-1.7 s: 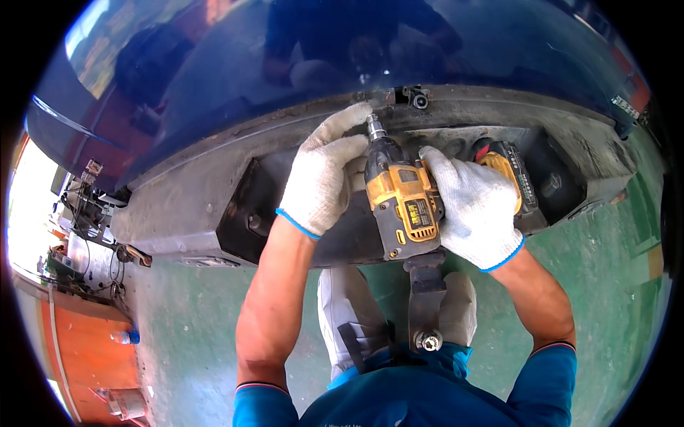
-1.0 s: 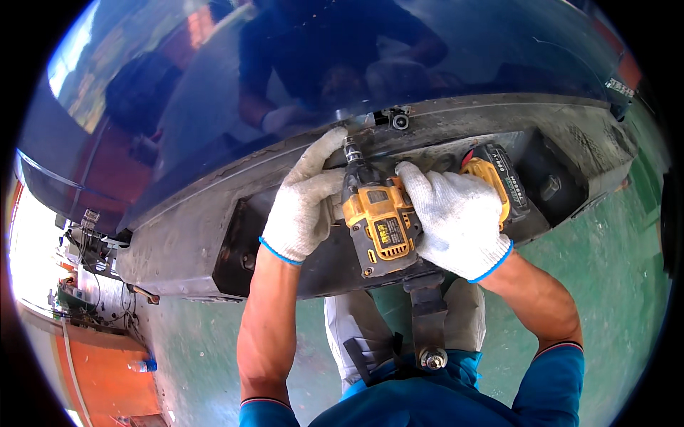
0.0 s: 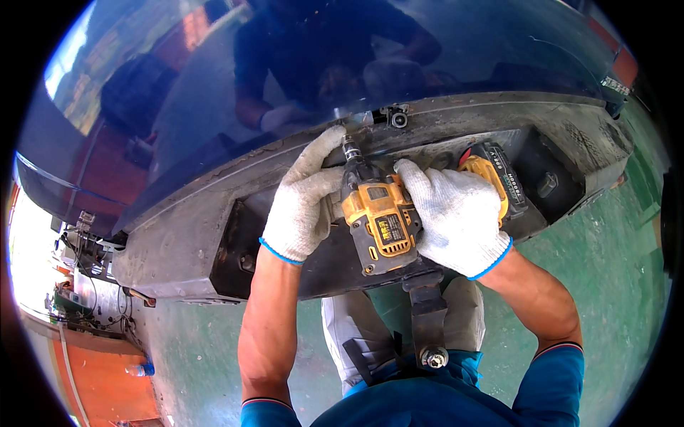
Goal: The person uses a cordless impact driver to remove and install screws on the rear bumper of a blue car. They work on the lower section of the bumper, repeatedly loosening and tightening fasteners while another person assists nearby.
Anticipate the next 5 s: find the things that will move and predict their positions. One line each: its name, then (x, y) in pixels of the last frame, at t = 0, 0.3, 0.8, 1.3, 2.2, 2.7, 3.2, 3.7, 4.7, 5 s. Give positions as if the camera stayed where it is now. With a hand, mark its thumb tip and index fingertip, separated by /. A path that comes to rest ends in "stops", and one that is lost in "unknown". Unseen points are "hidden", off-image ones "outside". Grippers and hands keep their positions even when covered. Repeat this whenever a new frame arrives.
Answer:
yellow and black cordless impact driver: (383, 211) (383, 212) (388, 212) (390, 216) (394, 223) (393, 221) (381, 222) (374, 211) (366, 212) (363, 217)
left hand: (339, 178)/(345, 129) (341, 176)/(346, 129) (355, 235)/(332, 179) (434, 278)/(405, 211) (411, 265)/(422, 246) (429, 301)/(419, 231) (319, 161)/(319, 138) (338, 144)/(341, 131) (332, 150)/(339, 131) (331, 156)/(340, 134)
right hand: (416, 212)/(404, 165) (403, 214)/(407, 166) (411, 214)/(409, 173) (414, 222)/(409, 177) (409, 240)/(416, 191) (406, 238)/(408, 177) (407, 228)/(402, 173) (399, 219)/(388, 158) (405, 212)/(403, 176) (404, 209)/(408, 197)

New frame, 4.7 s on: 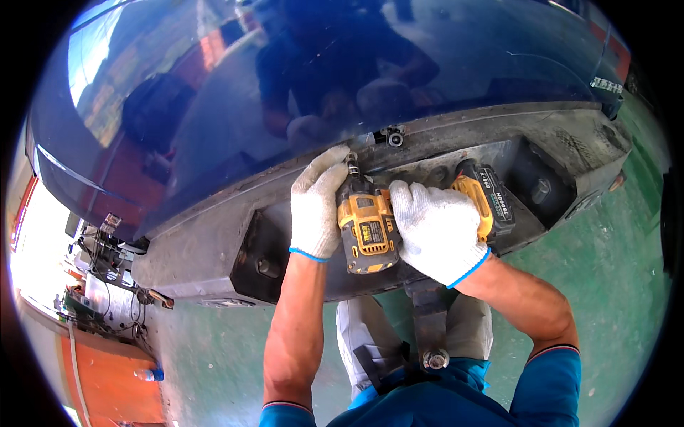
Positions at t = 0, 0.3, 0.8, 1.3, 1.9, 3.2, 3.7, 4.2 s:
yellow and black cordless impact driver: (370, 222) (367, 226) (368, 226) (368, 228) (378, 226) (379, 227) (381, 225) (388, 222)
left hand: (340, 167)/(346, 151) (339, 173)/(347, 154) (340, 172)/(347, 154) (340, 173)/(348, 156) (344, 173)/(342, 162) (349, 168)/(349, 160) (348, 165)/(346, 156) (426, 282)/(411, 223)
right hand: (406, 222)/(402, 190) (404, 218)/(407, 207) (408, 221)/(411, 209) (403, 220)/(410, 210) (410, 222)/(407, 191) stops

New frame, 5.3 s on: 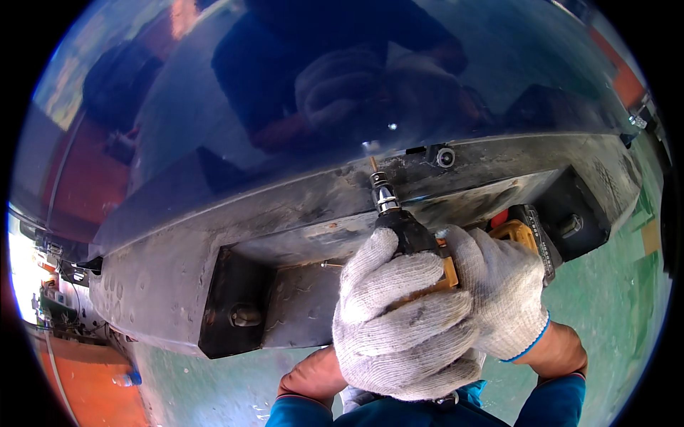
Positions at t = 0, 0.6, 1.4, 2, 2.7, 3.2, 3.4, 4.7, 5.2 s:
yellow and black cordless impact driver: (419, 280) (415, 281) (422, 289) (421, 290) (412, 290) (414, 286) (410, 285) (405, 280) (408, 278)
small brass-colored screw: (374, 164) (372, 165) (375, 169) (373, 169) (368, 169) (371, 165) (366, 164) (362, 157) (365, 156)
left hand: (444, 362)/(461, 325) (447, 362)/(458, 333) (446, 362)/(449, 344) (445, 363)/(442, 352) (436, 371)/(430, 355) (430, 384)/(418, 354) (423, 389)/(426, 352) (421, 391)/(420, 341) (437, 393)/(429, 347)
right hand: (428, 289)/(451, 245) (427, 291)/(449, 243) (423, 306)/(451, 242) (428, 297)/(452, 259) (428, 290)/(450, 259) (428, 287)/(450, 256) (431, 283)/(449, 256) (434, 277)/(444, 244) (435, 278)/(445, 245)

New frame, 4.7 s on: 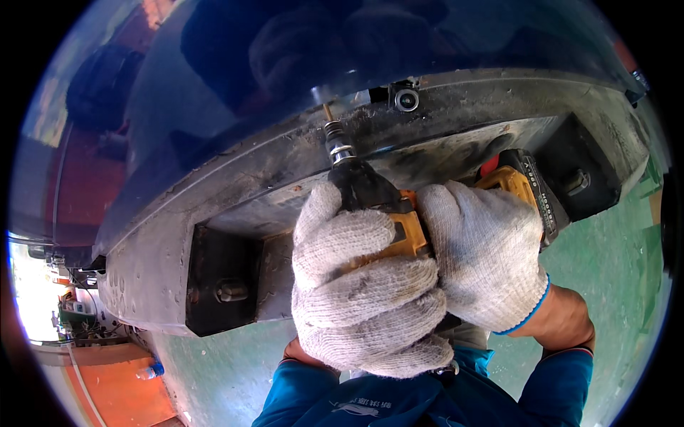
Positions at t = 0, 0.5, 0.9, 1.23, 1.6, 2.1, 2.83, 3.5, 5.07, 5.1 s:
yellow and black cordless impact driver: (385, 241) (388, 239) (385, 239) (385, 240) (382, 240) (376, 230) (370, 227) (390, 223) (382, 210) (382, 208)
left hand: (407, 366)/(402, 310) (424, 369)/(413, 317) (419, 348)/(415, 303) (422, 344)/(421, 302) (421, 339)/(418, 295) (376, 298)/(377, 233) (389, 295)/(384, 243) (423, 349)/(394, 236) (409, 263)/(389, 209) (427, 265)/(411, 216)
right hand: (420, 237)/(428, 200) (422, 238)/(430, 201) (417, 243)/(432, 204) (406, 252)/(428, 204) (406, 250)/(427, 204) (415, 237)/(419, 161) (423, 228)/(414, 153) (405, 229)/(415, 152) (404, 203)/(416, 178) (405, 204)/(417, 179)

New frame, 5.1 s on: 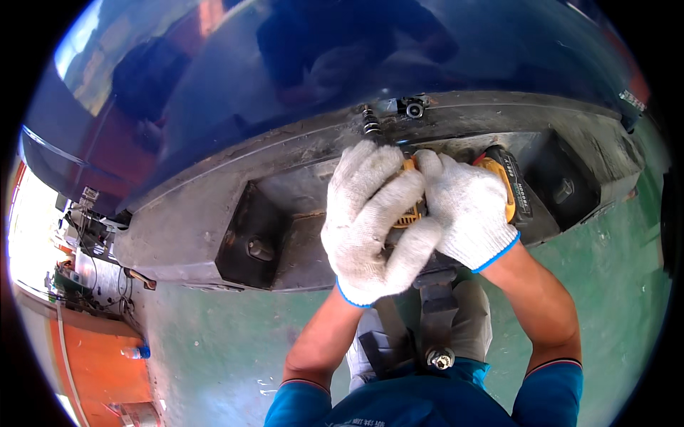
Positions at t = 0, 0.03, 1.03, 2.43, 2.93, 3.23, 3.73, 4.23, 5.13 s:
yellow and black cordless impact driver: (398, 188) (397, 188) (393, 183) (389, 177) (387, 176) (383, 173) (385, 173) (385, 173) (409, 151)
left hand: (415, 216)/(403, 170) (428, 223)/(416, 177) (418, 199)/(416, 183) (403, 182)/(395, 165) (398, 184)/(386, 161) (387, 174)/(357, 143) (393, 171)/(361, 144) (384, 165)/(355, 139) (412, 159)/(384, 138)
right hand: (414, 195)/(424, 175) (415, 196)/(425, 175) (421, 182)/(426, 165) (415, 181)/(423, 160) (420, 187)/(422, 163) (418, 185)/(419, 155) (422, 192)/(416, 149) (409, 184)/(416, 154) (424, 159)/(431, 121)

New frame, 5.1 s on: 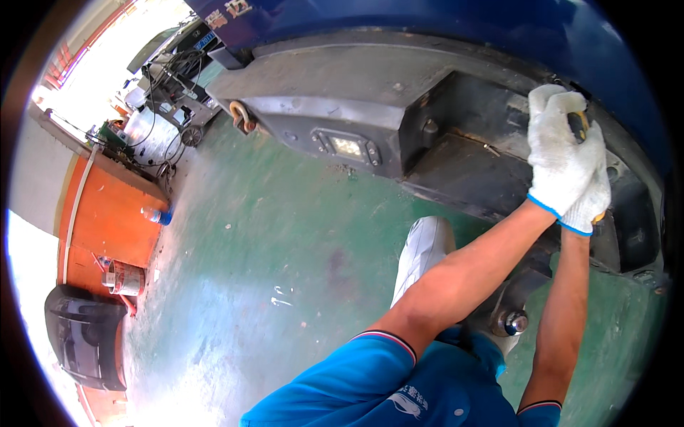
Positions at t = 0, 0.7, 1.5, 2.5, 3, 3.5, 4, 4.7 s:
yellow and black cordless impact driver: (573, 130) (558, 125) (544, 124) (536, 128) (530, 127) (532, 132) (532, 133) (525, 190)
left hand: (582, 133)/(577, 107) (583, 129)/(567, 102) (564, 119)/(544, 92) (526, 80)/(526, 73) (533, 83)/(531, 78) (544, 83)/(542, 83) (543, 84)/(542, 80) (522, 123)/(528, 109)
right hand: (570, 146)/(586, 123) (558, 151)/(567, 136) (546, 144)/(555, 142) (547, 152)/(556, 139) (548, 152)/(555, 142) (549, 155)/(555, 143) (549, 157)/(555, 144) (539, 206)/(557, 168)

